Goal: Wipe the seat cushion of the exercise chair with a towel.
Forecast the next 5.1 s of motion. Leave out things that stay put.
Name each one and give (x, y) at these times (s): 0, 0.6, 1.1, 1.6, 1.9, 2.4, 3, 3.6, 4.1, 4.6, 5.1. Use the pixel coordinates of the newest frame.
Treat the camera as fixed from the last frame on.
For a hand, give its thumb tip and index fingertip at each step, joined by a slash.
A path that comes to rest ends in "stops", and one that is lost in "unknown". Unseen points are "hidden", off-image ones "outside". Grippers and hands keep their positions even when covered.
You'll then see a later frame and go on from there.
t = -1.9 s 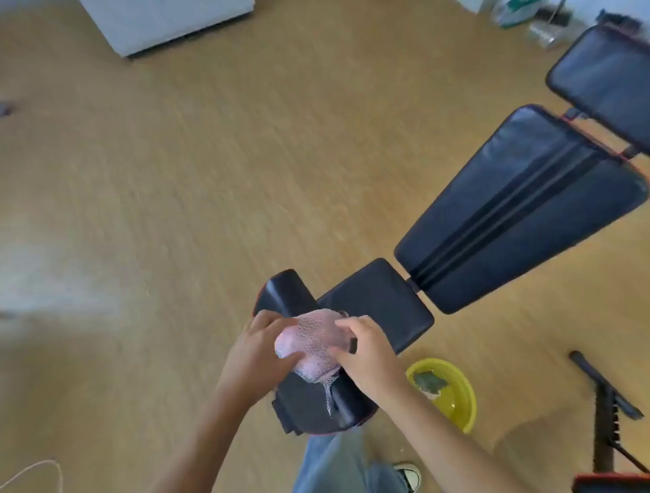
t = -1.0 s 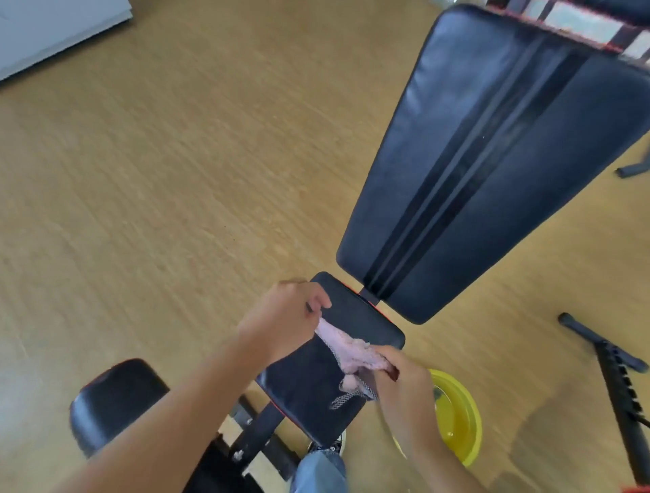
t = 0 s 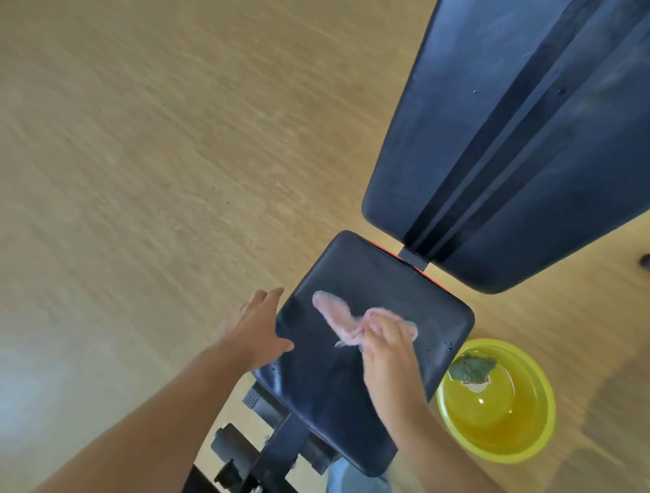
pink towel with striped trim: (357, 322) (279, 382) (240, 398) (301, 297) (246, 409) (238, 432) (295, 382) (328, 378) (283, 445) outside outside
left hand: (289, 341)/(279, 286) (225, 397)/(235, 376) (216, 406)/(221, 397) (221, 407)/(218, 393) (219, 404)/(219, 396) (202, 430)/(204, 413) (197, 442)/(198, 422) (200, 441)/(199, 421) stops
right hand: (368, 349)/(354, 341) (302, 396)/(285, 398) (265, 397)/(252, 402) (323, 310)/(318, 309) (270, 409)/(267, 417) (270, 427)/(254, 432) (321, 383)/(306, 372) (334, 409)/(321, 396) (302, 473)/(287, 476) outside outside

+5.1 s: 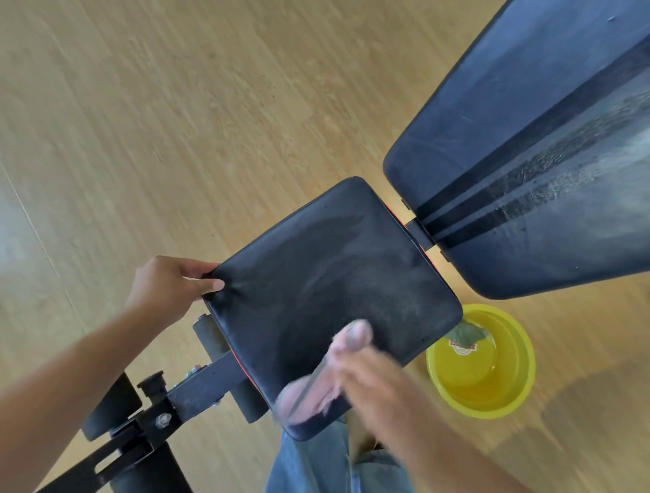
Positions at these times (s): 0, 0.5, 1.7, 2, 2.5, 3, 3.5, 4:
pink towel with striped trim: (323, 378) (327, 385) (380, 275) (295, 363) (278, 290) (229, 254) (221, 261) (284, 270)
left hand: (222, 282)/(223, 267) (222, 285)/(222, 267) (221, 283)/(228, 268) (215, 279)/(224, 264) (203, 282)/(223, 272) (183, 299)/(201, 280) (211, 291)/(213, 279) (214, 290)/(218, 275)
right hand: (356, 368)/(340, 363) (362, 344)/(352, 347) (379, 294)/(372, 288) (314, 339)/(304, 342) (305, 278)/(292, 284) (249, 268)/(232, 269) (245, 273)/(227, 278) (313, 278)/(294, 276)

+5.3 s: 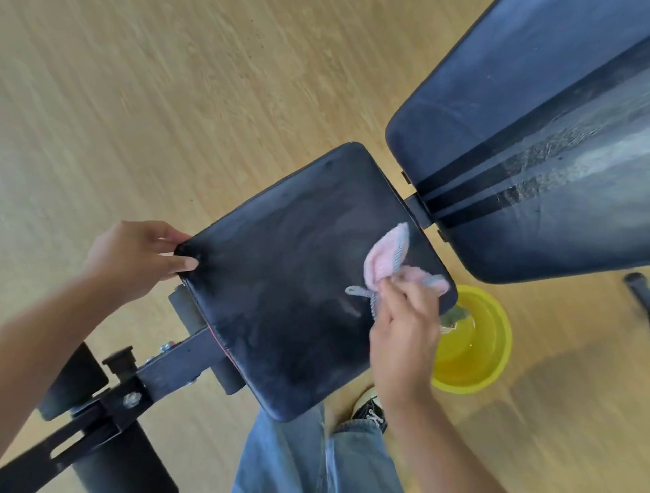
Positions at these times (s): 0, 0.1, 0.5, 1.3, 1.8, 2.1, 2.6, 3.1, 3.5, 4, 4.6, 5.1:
pink towel with striped trim: (394, 267) (292, 336) (390, 291) (276, 393) (259, 318) (226, 371) (253, 376) (290, 351) (332, 290) (301, 294) (369, 281) (289, 375)
left hand: (196, 265)/(193, 245) (195, 266)/(194, 246) (195, 263)/(193, 248) (195, 264)/(194, 248) (192, 267)/(192, 247) (186, 267)/(192, 247) (183, 272)/(192, 252) (190, 264)/(194, 242) stops
right hand: (396, 296)/(383, 283) (314, 354)/(297, 342) (396, 323)/(385, 307) (298, 391)/(281, 391) (297, 299)/(285, 311) (262, 343)/(253, 347) (274, 341)/(269, 340) (308, 327)/(301, 325) (320, 316)/(316, 303) (312, 306)/(327, 292) (406, 295)/(393, 294) (331, 370)/(323, 379)

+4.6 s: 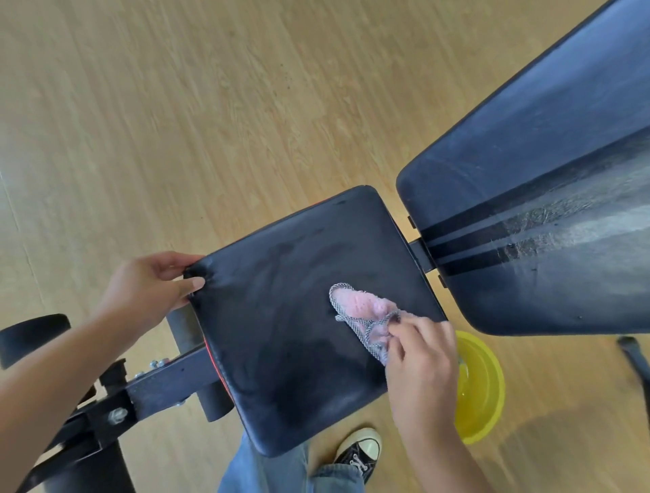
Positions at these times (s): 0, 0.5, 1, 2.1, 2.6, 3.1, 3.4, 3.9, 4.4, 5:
pink towel with striped trim: (371, 317) (282, 406) (255, 431) (184, 381) (250, 225) (329, 188) (298, 201) (406, 250) (435, 288) (436, 362)
left hand: (202, 280)/(206, 262) (201, 281)/(207, 263) (202, 281)/(206, 269) (171, 248)/(200, 266) (207, 264)/(205, 250) (228, 280)/(206, 264) (226, 277)/(207, 262) (229, 279)/(212, 265) (230, 283)/(206, 269) (241, 283)/(221, 261)
right hand: (405, 335)/(393, 333) (325, 405)/(316, 414) (305, 426)/(296, 431) (248, 376)/(251, 397) (282, 208)/(277, 225) (347, 186)/(348, 188) (331, 187)/(327, 201) (413, 269)/(411, 275) (435, 331)/(437, 317) (440, 346)/(424, 359)

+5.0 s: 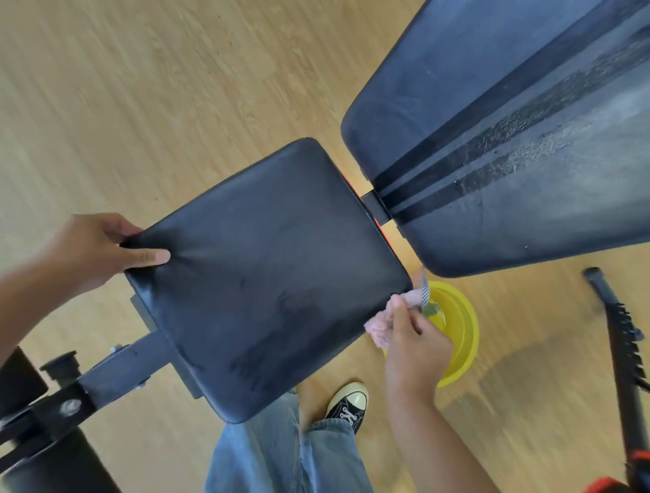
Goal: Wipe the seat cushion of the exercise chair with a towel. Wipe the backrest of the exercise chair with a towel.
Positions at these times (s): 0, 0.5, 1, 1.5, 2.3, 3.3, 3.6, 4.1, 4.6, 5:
pink towel with striped trim: (394, 313) (378, 330) (118, 372) (130, 348) (120, 364) (308, 255) (223, 250) (246, 278) (556, 439) outside
left hand: (177, 258)/(157, 239) (173, 263)/(154, 249) (175, 260)/(151, 251) (166, 255)/(151, 239) (158, 255)/(147, 240) (163, 260)/(159, 240) (158, 261)/(156, 240) (162, 270)/(159, 250) (527, 432)/(517, 391) outside
right hand: (397, 297)/(382, 312) (379, 316)/(368, 342) (165, 395)/(146, 412) (169, 342)/(154, 331) (120, 335)/(157, 356) (343, 242)/(331, 236) (244, 226)/(236, 224) (282, 330)/(276, 289) (582, 448)/(565, 464) outside

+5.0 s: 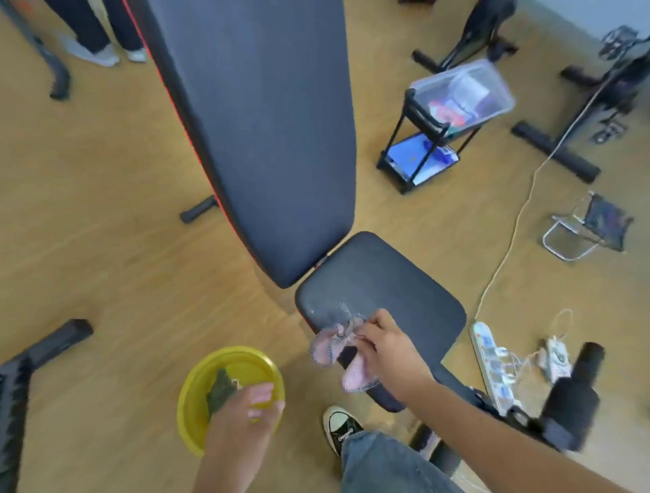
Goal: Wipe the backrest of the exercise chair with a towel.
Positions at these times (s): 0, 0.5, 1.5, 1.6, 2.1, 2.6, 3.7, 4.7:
pink towel with striped trim: (343, 351) (363, 324) (384, 255) (341, 266) (304, 292) (314, 319) (378, 343) (370, 383)
left hand: (281, 409)/(278, 393) (320, 309)/(308, 284) (322, 302)/(310, 279) (320, 301)/(313, 289) (291, 300)/(307, 290) (308, 291)/(308, 282) (320, 294)/(309, 280) (320, 295)/(308, 283)
right hand: (356, 338)/(357, 341) (388, 320)/(379, 313) (391, 260)/(388, 265) (344, 280)/(342, 282) (315, 313)/(308, 308) (331, 334)/(322, 329) (399, 327)/(396, 332) (387, 382)/(381, 380)

